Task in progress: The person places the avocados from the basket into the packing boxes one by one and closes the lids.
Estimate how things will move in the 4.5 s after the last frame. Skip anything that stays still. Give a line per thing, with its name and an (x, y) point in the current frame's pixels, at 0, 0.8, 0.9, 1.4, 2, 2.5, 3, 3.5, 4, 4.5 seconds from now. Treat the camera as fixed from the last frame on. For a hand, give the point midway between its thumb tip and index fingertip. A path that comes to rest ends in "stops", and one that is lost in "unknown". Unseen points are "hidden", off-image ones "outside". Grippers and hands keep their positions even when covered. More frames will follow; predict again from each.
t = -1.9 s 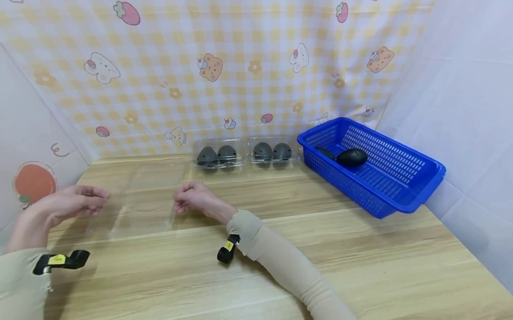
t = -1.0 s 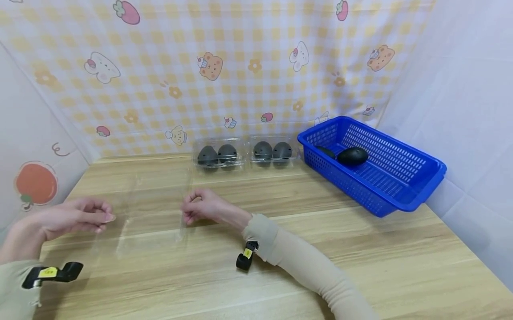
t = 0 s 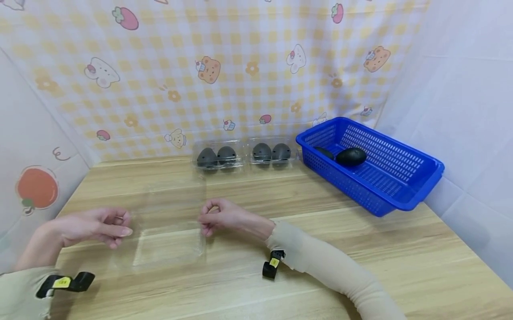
clear plastic clamshell box: (171, 224) (194, 223) (197, 222) (211, 220) (226, 216) (237, 212) (247, 211) (252, 211) stops
left hand: (119, 233) (148, 231) (151, 231) (168, 229) (188, 223) (202, 219) (212, 216) (217, 215) stops
right hand: (197, 221) (221, 218) (224, 217) (239, 215) (254, 213) (267, 210) (277, 208) (281, 207) (284, 201) (301, 174)

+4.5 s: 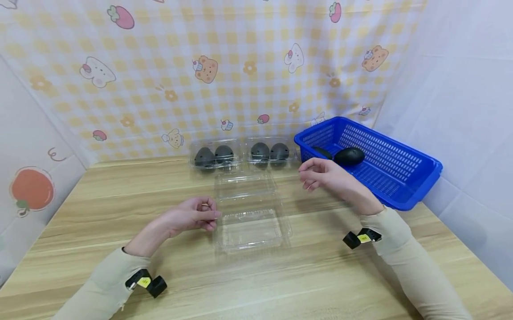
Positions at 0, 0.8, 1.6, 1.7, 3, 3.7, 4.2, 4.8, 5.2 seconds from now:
dark green avocado: (349, 157) (349, 157) (349, 157) (349, 157) (347, 157) (347, 159) (349, 151) (348, 131) (344, 124)
right hand: (299, 174) (327, 133) (345, 115) (346, 118) (346, 153) (347, 159) (346, 151) (344, 131) (339, 123)

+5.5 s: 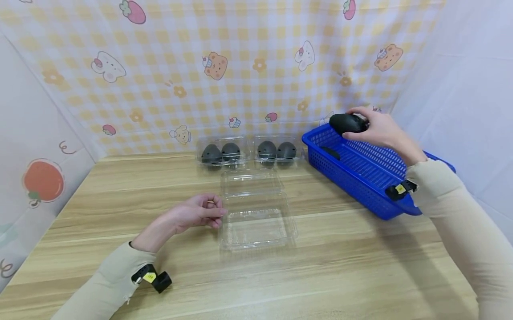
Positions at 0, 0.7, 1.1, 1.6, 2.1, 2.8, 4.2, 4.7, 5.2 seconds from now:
dark green avocado: (348, 124) (322, 138) (307, 150) (288, 170) (269, 194) (250, 218) (238, 221) stops
right hand: (343, 123) (316, 138) (301, 149) (282, 172) (263, 195) (245, 219) (238, 223) (241, 217) (247, 203)

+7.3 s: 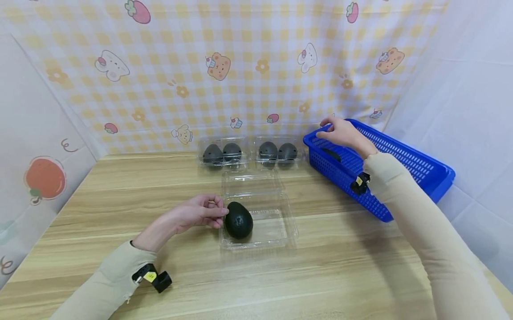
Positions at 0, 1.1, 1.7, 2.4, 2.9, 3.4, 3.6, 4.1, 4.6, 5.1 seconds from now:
dark green avocado: (331, 156) (331, 156) (331, 154) (331, 153) (329, 148) (330, 146) (331, 146) (334, 142) (332, 140) (327, 140)
right hand: (317, 129) (322, 147) (328, 153) (325, 153) (324, 146) (325, 142) (325, 141) (327, 135) (326, 131) (322, 132)

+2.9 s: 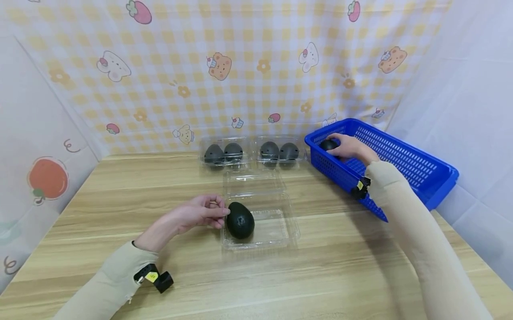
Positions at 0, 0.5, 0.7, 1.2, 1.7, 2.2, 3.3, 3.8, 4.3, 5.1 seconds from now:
dark green avocado: (330, 148) (331, 145) (332, 145) (335, 141) (333, 139) (328, 140) (297, 162) (282, 184) (270, 205) (266, 217)
right hand: (326, 146) (327, 142) (326, 141) (329, 135) (327, 131) (323, 131) (291, 156) (275, 179) (262, 201) (256, 213)

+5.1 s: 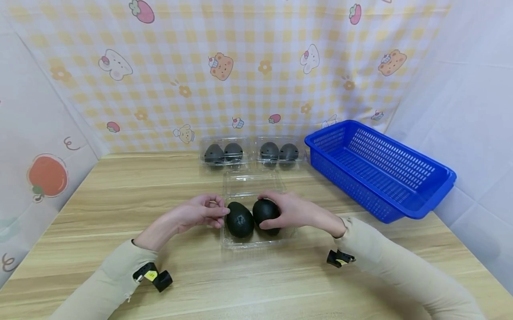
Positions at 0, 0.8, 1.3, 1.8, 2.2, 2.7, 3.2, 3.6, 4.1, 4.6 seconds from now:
clear plastic clamshell box: (256, 210) (257, 210) (257, 209) (257, 209) (257, 209) (257, 210) (255, 211) (255, 210) (254, 203) (252, 198)
left hand: (222, 212) (222, 211) (220, 203) (216, 197) (219, 196) (220, 197) (219, 200) (220, 202) (218, 197) (217, 193)
right hand: (256, 213) (264, 209) (271, 191) (283, 181) (281, 189) (282, 192) (283, 196) (283, 197) (282, 192) (281, 188)

